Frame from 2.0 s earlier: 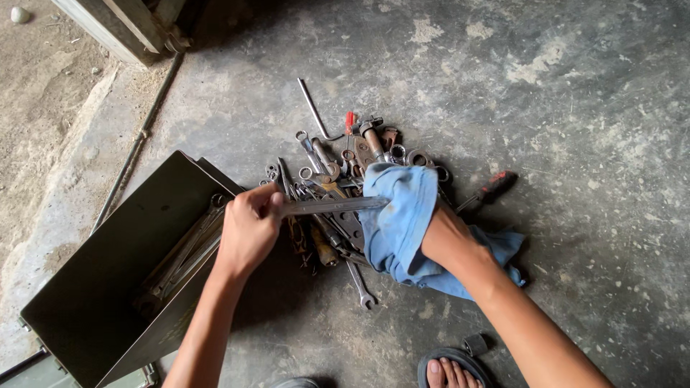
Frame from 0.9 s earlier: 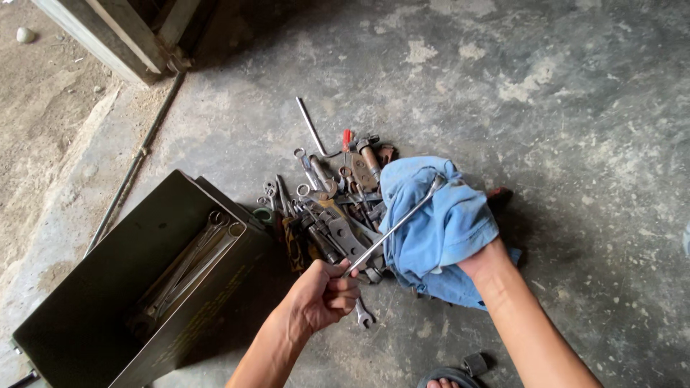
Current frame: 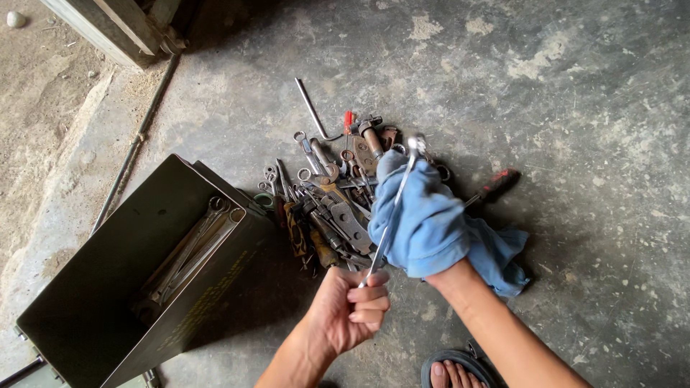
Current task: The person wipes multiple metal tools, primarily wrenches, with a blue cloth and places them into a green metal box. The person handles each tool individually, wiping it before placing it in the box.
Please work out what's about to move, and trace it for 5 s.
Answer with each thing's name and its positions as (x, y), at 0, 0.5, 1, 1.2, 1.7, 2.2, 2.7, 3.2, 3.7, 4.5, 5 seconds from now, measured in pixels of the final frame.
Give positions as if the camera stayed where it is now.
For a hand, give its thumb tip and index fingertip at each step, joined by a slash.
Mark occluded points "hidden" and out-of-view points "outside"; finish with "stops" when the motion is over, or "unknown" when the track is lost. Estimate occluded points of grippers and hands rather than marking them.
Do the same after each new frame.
blue cloth: (433, 226) (421, 235) (406, 242) (407, 242) (420, 239) (421, 246) (412, 244) (410, 249) (415, 257) (407, 262) (422, 259)
silver combination wrench: (389, 221) (343, 194) (300, 209) (291, 208) (291, 216) (289, 220) (291, 228) (289, 235) (286, 220) (317, 207) (350, 189)
left hand: (369, 280)/(362, 279) (336, 230)/(343, 219) (278, 186)/(313, 198) (263, 187)/(295, 197) (257, 199)/(274, 210) (249, 195)/(258, 207) (259, 210)/(280, 213) (253, 204)/(274, 214) (253, 200)/(282, 204) (309, 196)/(341, 184) (353, 218)/(375, 225)
right hand: (423, 195)/(412, 191) (386, 215)/(376, 211) (360, 246)/(347, 246) (372, 245)/(356, 247) (387, 237)/(376, 234) (390, 247)/(383, 236) (388, 285)/(378, 265) (388, 296)/(380, 276) (396, 259)/(373, 267) (355, 279)/(347, 254) (366, 261)/(368, 239)

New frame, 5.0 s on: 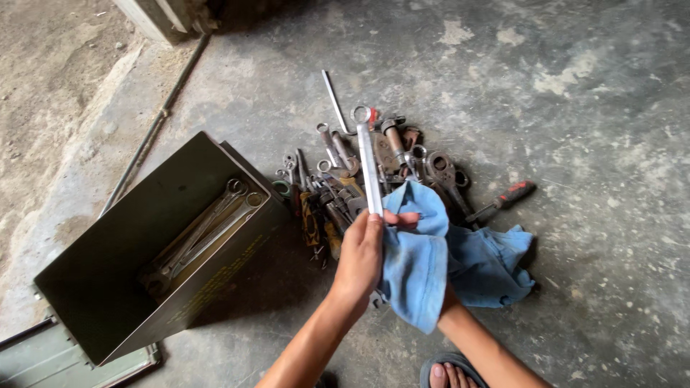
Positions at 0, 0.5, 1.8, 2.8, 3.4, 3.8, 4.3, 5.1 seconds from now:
blue cloth: (437, 257) (419, 242) (432, 233) (448, 229) (441, 232) (439, 227) (432, 235) (434, 225)
silver combination wrench: (371, 181) (382, 185) (360, 196) (403, 193) (411, 225) (391, 203) (403, 232) (407, 207)
left hand: (371, 210)/(393, 219) (331, 197)/(358, 233) (344, 213)/(366, 237) (390, 223)/(399, 254) (403, 246)/(411, 278) (379, 231)/(389, 261) (384, 262)/(379, 279) (368, 260)/(369, 244)
right hand: (381, 254)/(384, 232) (379, 267)/(379, 247) (407, 217)/(400, 209) (394, 204)/(386, 204) (423, 165)/(414, 178) (381, 220)/(373, 221) (431, 189)/(427, 189) (440, 193)/(425, 184)

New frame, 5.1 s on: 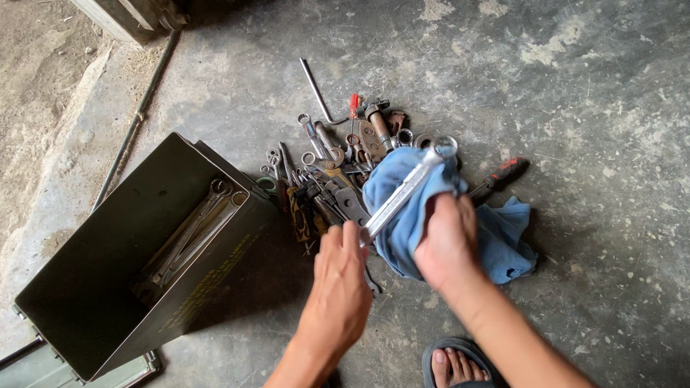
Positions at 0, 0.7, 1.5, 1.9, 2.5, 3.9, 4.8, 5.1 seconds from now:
blue cloth: (426, 216) (433, 217) (443, 221) (439, 225) (424, 231) (431, 234) (425, 241) (423, 248)
silver combination wrench: (396, 199) (412, 228) (392, 225) (371, 190) (316, 192) (293, 213) (283, 188) (276, 189)
left hand: (359, 257)/(359, 240) (382, 281)/(380, 265) (397, 259)/(390, 276) (337, 208)/(323, 228) (308, 178)/(330, 176) (276, 193)/(270, 196) (269, 176)/(287, 178) (255, 174)/(268, 180)
right hand: (430, 182)/(413, 173) (449, 167)/(443, 178) (398, 181)/(394, 185) (377, 204)/(383, 205) (362, 264)/(358, 248) (366, 257)/(364, 250) (360, 271)/(348, 263) (365, 258)/(353, 256)

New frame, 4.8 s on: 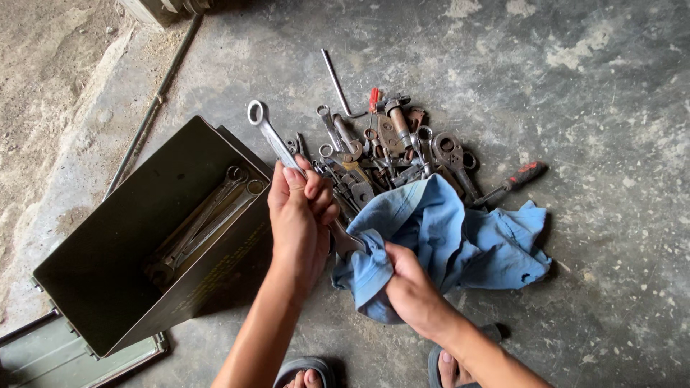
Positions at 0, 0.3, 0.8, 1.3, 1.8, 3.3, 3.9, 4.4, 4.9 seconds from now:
blue cloth: (440, 239) (437, 246) (439, 254) (426, 246) (454, 229) (515, 222) (503, 205) (452, 224) (477, 230)
silver combination wrench: (302, 178) (296, 178) (188, 167) (215, 224) hidden hidden hidden hidden (212, 239)
large steel combination wrench: hidden hidden hidden hidden hidden (409, 173) (352, 138) (341, 167) (398, 172)
left hand: (290, 165)/(308, 167) (277, 161)/(290, 168) (182, 166)/(197, 172) (218, 214)/(218, 211) (220, 163)/(222, 159) (387, 114)/(385, 124) (278, 43)/(284, 57) (292, 97)/(312, 113) (393, 197)/(422, 189)
right hand: (372, 265)/(360, 256) (378, 252)/(365, 250) (394, 235)/(383, 223) (398, 211)/(391, 203) (515, 176)/(509, 172) (622, 164)/(599, 162) (562, 152)/(527, 141) (380, 226)/(378, 227) (412, 205)/(406, 225)

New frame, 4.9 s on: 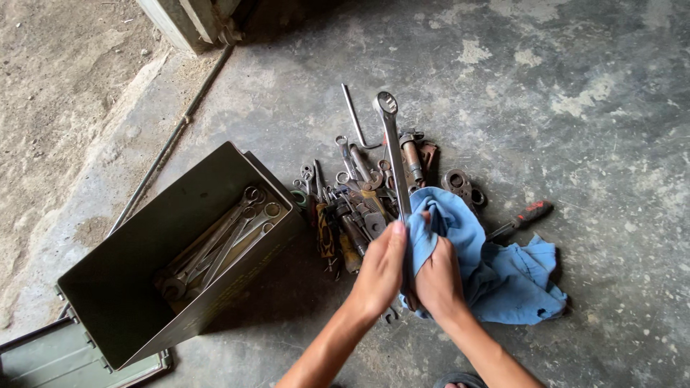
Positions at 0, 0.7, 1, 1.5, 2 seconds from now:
blue cloth: (474, 259) (473, 252) (468, 260) (473, 253) (456, 248)
large steel combination wrench: (401, 199) (390, 226) (410, 235) (439, 278) (412, 244)
left hand: (397, 223)/(424, 217) (383, 227)/(395, 255) (381, 227)/(410, 271) (448, 283)/(415, 334) (403, 248)/(406, 301)
right hand: (413, 232)/(407, 250) (519, 227)/(490, 222) (417, 264)/(411, 255) (484, 196)/(471, 204) (420, 242)/(412, 237)

